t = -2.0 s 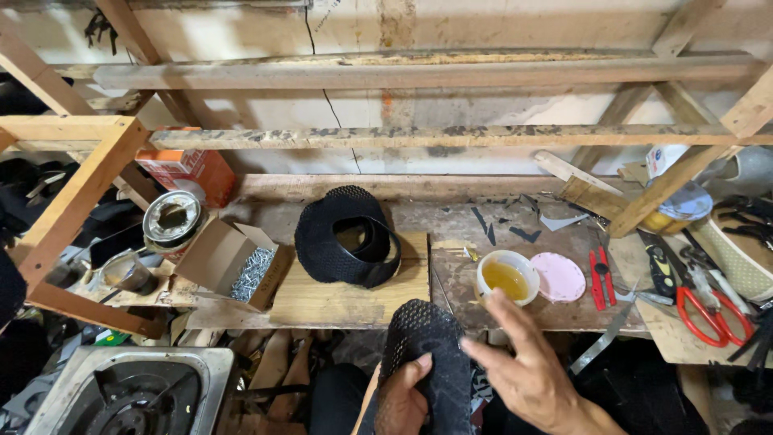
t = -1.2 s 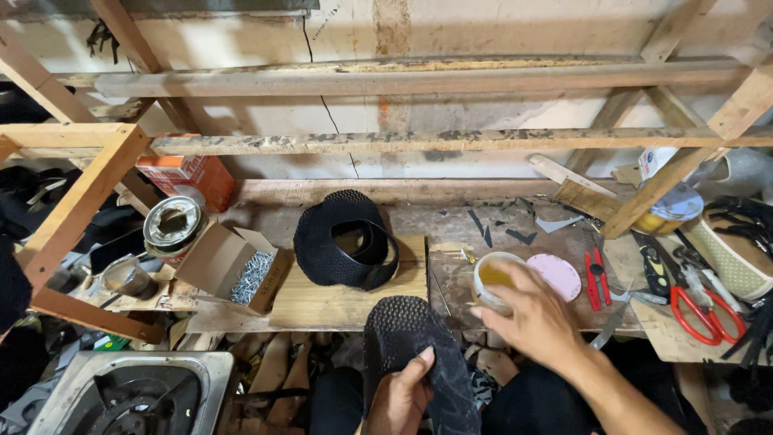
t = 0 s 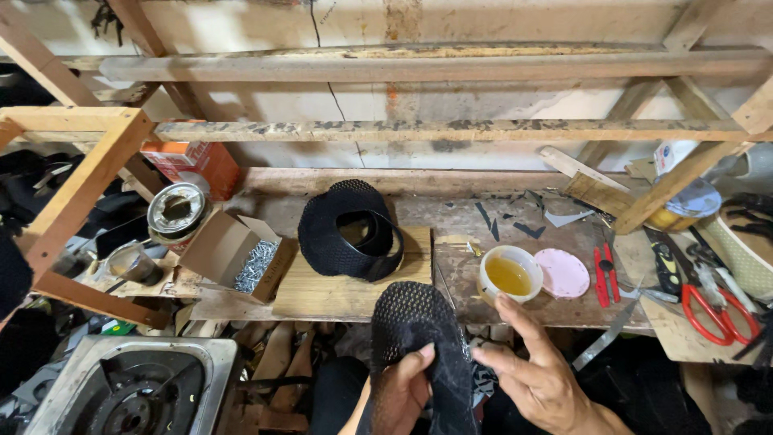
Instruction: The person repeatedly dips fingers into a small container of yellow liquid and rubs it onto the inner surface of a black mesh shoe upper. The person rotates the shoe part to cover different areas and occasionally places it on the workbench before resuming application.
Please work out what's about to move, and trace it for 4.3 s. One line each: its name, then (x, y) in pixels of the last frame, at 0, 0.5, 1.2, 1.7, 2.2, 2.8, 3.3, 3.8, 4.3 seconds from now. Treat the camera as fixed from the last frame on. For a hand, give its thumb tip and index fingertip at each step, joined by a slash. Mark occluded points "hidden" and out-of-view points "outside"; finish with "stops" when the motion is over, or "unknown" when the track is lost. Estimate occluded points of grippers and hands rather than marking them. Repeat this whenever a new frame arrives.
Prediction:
black mesh shoe upper: (417, 343) (412, 336) (403, 341) (408, 340) (400, 329) (413, 322) (412, 317) (411, 318) (392, 323)
left hand: (427, 349)/(441, 330) (420, 336)/(435, 326) (431, 347)/(426, 379) (439, 348)/(426, 387) (425, 327)/(426, 362) (433, 322)/(433, 324) (441, 316)/(456, 332) (436, 314)/(449, 323) (449, 328)/(457, 332)
right hand: (498, 364)/(476, 352) (494, 372)/(471, 359) (500, 317)/(507, 310) (488, 366)/(463, 345) (482, 370)/(474, 343) (494, 304)/(509, 278) (484, 373)/(466, 344) (494, 356)/(472, 339) (473, 361)/(478, 307)

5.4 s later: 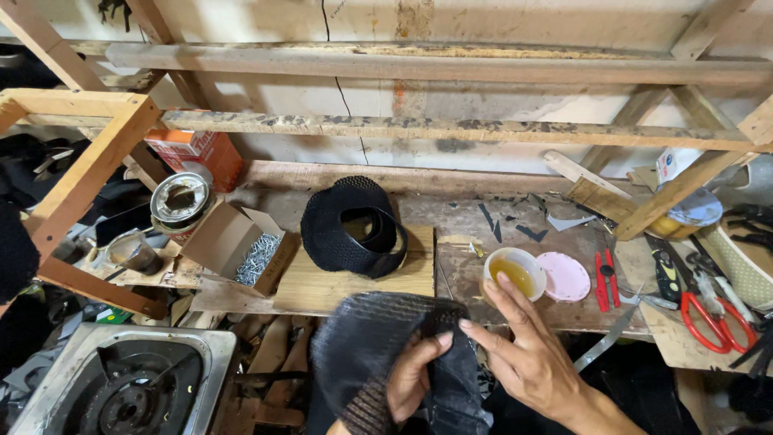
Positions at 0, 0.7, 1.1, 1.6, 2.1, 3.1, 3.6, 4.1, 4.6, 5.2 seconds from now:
black mesh shoe upper: (393, 344) (405, 368) (403, 359) (371, 330) (428, 363) (370, 355) (393, 373) (374, 342) (384, 370) (406, 363)
left hand: (445, 336)/(457, 323) (440, 335)/(452, 341) (431, 320)/(449, 315) (434, 350)/(436, 344) (426, 335)/(436, 332) (435, 324)/(445, 317) (449, 335)/(470, 337) (441, 328)/(453, 321) (450, 339)/(464, 333) (469, 350)/(483, 347)
right hand: (491, 348)/(466, 324) (493, 359)/(471, 340) (486, 365)/(477, 333) (488, 307)/(497, 284) (499, 351)/(491, 337) (518, 315)/(510, 292) (494, 369)/(467, 341) (501, 386)/(471, 378) (498, 383)/(473, 366) (503, 381)/(479, 367)

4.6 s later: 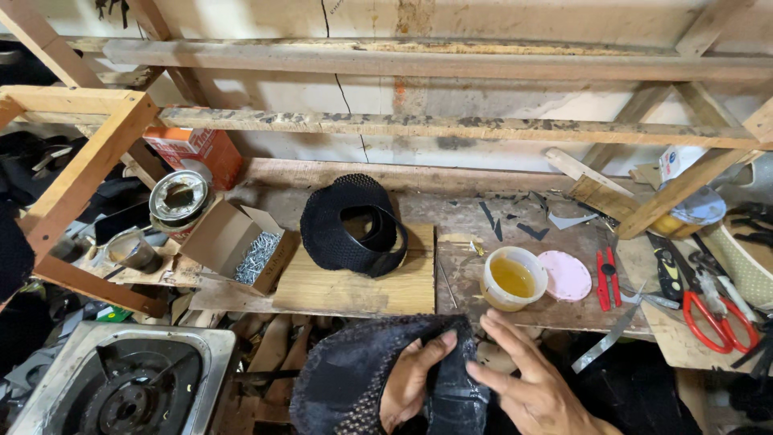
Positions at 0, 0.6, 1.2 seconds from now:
black mesh shoe upper: (384, 369) (406, 362) (383, 366)
left hand: (451, 338)/(464, 331) (469, 349)/(484, 346) (465, 343)/(469, 334)
right hand: (498, 382)/(473, 365) (503, 380)/(480, 366) (480, 407)/(504, 343)

